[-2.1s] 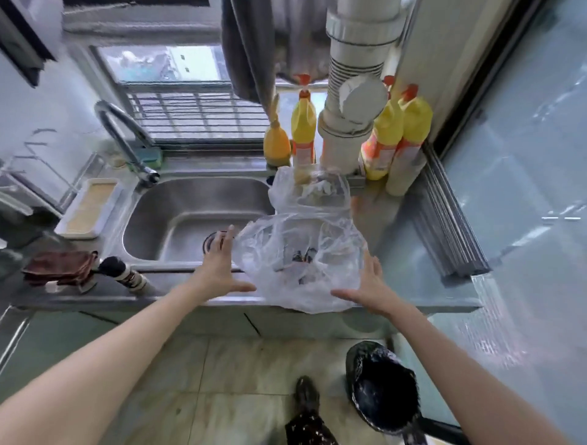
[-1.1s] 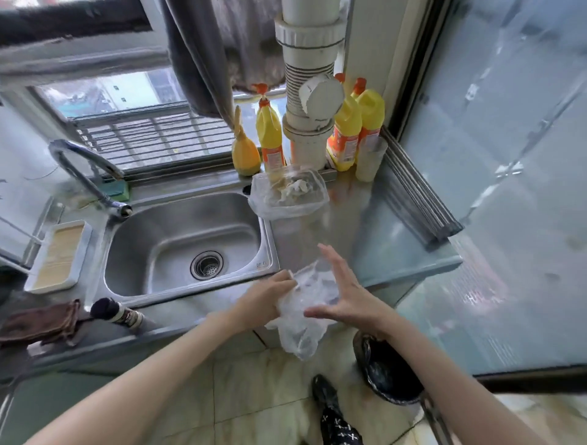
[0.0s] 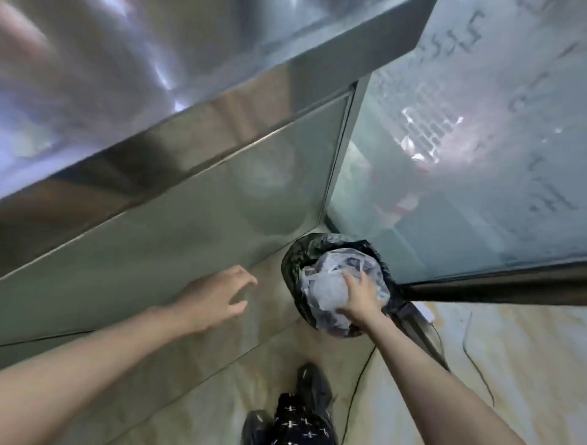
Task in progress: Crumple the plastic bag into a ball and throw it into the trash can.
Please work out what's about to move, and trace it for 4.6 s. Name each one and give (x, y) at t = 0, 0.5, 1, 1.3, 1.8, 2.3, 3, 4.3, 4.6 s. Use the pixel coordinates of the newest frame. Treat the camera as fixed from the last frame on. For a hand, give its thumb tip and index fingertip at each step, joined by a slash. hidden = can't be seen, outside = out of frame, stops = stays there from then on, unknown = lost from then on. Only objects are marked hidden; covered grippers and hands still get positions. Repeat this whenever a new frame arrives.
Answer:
large translucent plastic bag: (338, 286) (331, 303) stops
small translucent plastic bag with scraps: outside outside outside outside outside outside hidden (339, 318) (339, 318)
left hand: (251, 297)/(260, 278) (205, 275)/(243, 230) unknown
right hand: (338, 306)/(344, 274) (365, 269)/(348, 238) unknown

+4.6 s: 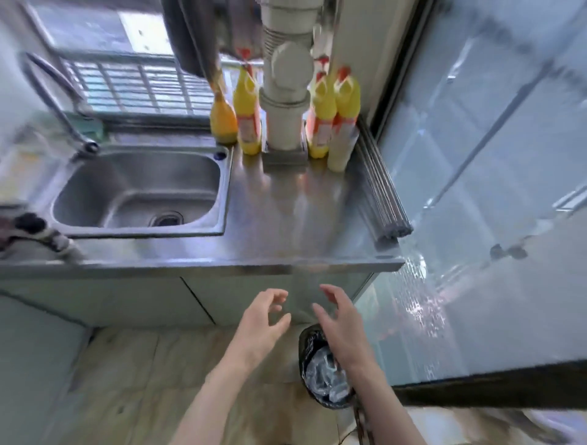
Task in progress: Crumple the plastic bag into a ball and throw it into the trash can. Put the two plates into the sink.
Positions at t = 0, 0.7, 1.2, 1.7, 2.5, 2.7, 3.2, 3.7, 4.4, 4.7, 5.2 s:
pink plate: hidden outside outside outside outside outside outside outside outside (31, 160) (73, 179)
lavender plate: hidden outside outside outside outside outside outside outside (19, 97) (110, 125) (134, 167)
left hand: (289, 315)/(289, 295) outside outside outside outside outside outside outside outside outside (16, 180)/(16, 182)
right hand: (312, 304)/(318, 283) (93, 411)/(78, 378) outside outside outside outside outside outside (134, 159)/(136, 159) (185, 178)/(182, 176) (190, 213)/(190, 213)

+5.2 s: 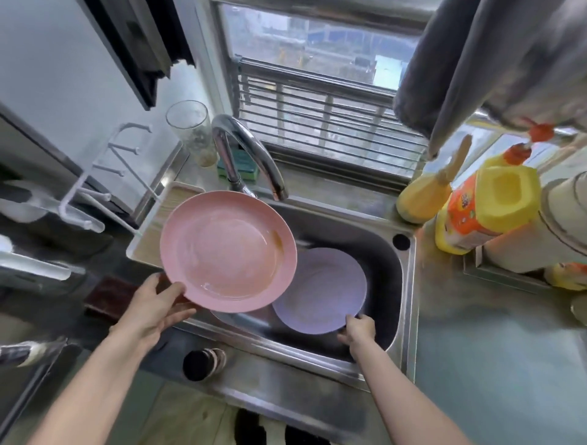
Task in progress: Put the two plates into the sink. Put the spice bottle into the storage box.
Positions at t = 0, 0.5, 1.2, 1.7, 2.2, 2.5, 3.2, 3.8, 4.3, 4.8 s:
pink plate: (228, 250) (249, 250) (326, 289) (311, 292) (315, 291) (315, 291) (315, 291) (315, 291) (315, 291) hidden
lavender plate: (320, 290) (292, 303) (292, 303) hidden hidden hidden hidden hidden hidden hidden
small black-capped spice bottle: (204, 363) (204, 363) (204, 363) (204, 363) (204, 363) (207, 363) (164, 390) (67, 344) outside outside
small black-capped spice bottle: (23, 354) (23, 354) (23, 354) (23, 354) (23, 354) (23, 354) (23, 354) (23, 354) outside outside
left hand: (185, 285)/(180, 273) (197, 285)/(197, 269) (227, 287)/(224, 276) (214, 286)/(210, 275) (113, 381)/(102, 370) outside/(82, 438) outside (11, 375)/outside outside outside
right hand: (346, 317)/(344, 313) (298, 274)/(292, 278) (360, 307)/(362, 302) (334, 303)/(341, 289) (234, 341)/(224, 317) (198, 408)/(193, 348) (137, 423)/(143, 405) (37, 373)/(42, 342) outside outside

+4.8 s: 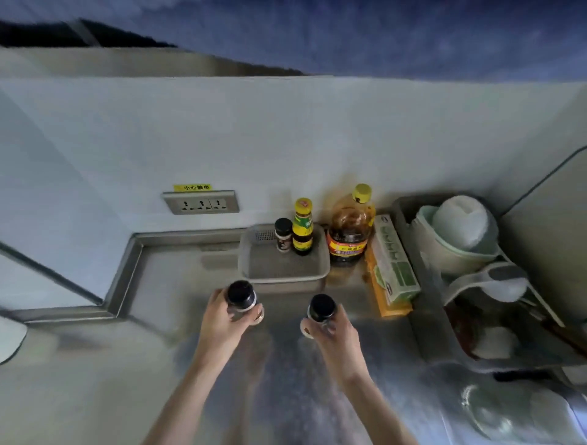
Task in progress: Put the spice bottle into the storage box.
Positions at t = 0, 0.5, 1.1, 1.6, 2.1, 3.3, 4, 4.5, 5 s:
small black-capped spice bottle: (318, 314) (292, 250) (288, 250) (293, 250) (285, 246) stops
small black-capped spice bottle: (244, 302) (253, 247) (255, 236) (268, 253) (266, 259) (288, 261) stops
left hand: (264, 307)/(246, 293) (266, 250)/(256, 238) (259, 239)/(250, 228) (272, 257)/(267, 244) (270, 263)/(266, 251) (289, 263)/(279, 242) (290, 268)/(280, 244) (196, 323)/(193, 307) outside
right hand: (305, 322)/(314, 316) (282, 253)/(293, 243) (277, 253)/(287, 244) (283, 252)/(291, 245) (284, 255)/(291, 244) (287, 266)/(291, 259) (284, 267)/(289, 255) (238, 293)/(238, 278) (88, 441)/(86, 424)

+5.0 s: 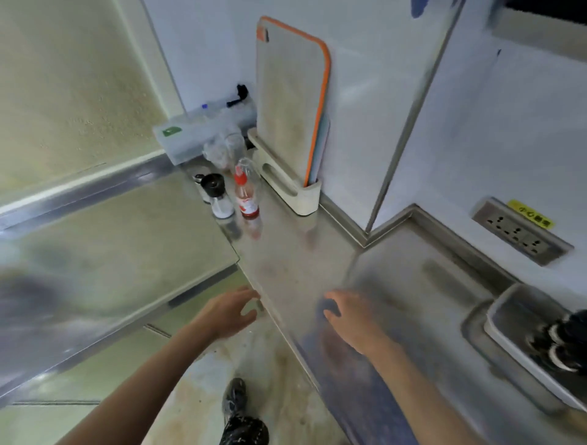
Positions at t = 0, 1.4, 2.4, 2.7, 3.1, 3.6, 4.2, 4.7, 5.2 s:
salt grinder with black top: (217, 195) (219, 196) (323, 278) (411, 322) (488, 321) (499, 319) (485, 315) (543, 293) (534, 299)
red-capped sauce bottle: (246, 195) (241, 193) (379, 350) (486, 418) outside outside outside stops
left hand: (256, 310)/(260, 297) (222, 195)/(214, 186) (325, 291)/(325, 275) (421, 346)/(420, 324) (510, 349)/(505, 330) (532, 346)/(513, 320) (496, 328)/(491, 307) (497, 312)/(493, 280) (487, 308)/(488, 286)
right hand: (329, 308)/(330, 296) (232, 192)/(243, 182) (366, 345)/(386, 344) (478, 414)/(498, 422) outside outside (483, 307)/(518, 298) (541, 275)/(585, 283) (535, 289)/(580, 296)

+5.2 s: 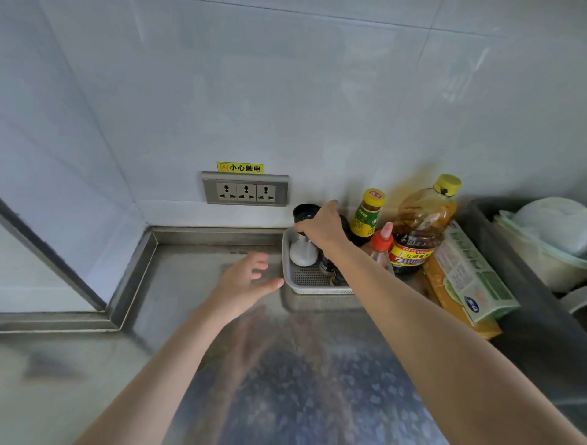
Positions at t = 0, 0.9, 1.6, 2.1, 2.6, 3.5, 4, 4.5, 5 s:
glass shaker with metal lid: outside outside outside outside outside (327, 271) (309, 252) (307, 258) (309, 260)
left hand: (283, 278)/(269, 255) outside outside outside outside (267, 353)/(244, 285) (274, 353)/(258, 287) (274, 352)/(259, 287) (282, 342)/(255, 282)
right hand: (298, 227)/(323, 208) outside outside outside outside (312, 271)/(334, 247) (293, 251)/(316, 230) (292, 259)/(314, 239) (291, 273)/(324, 244)

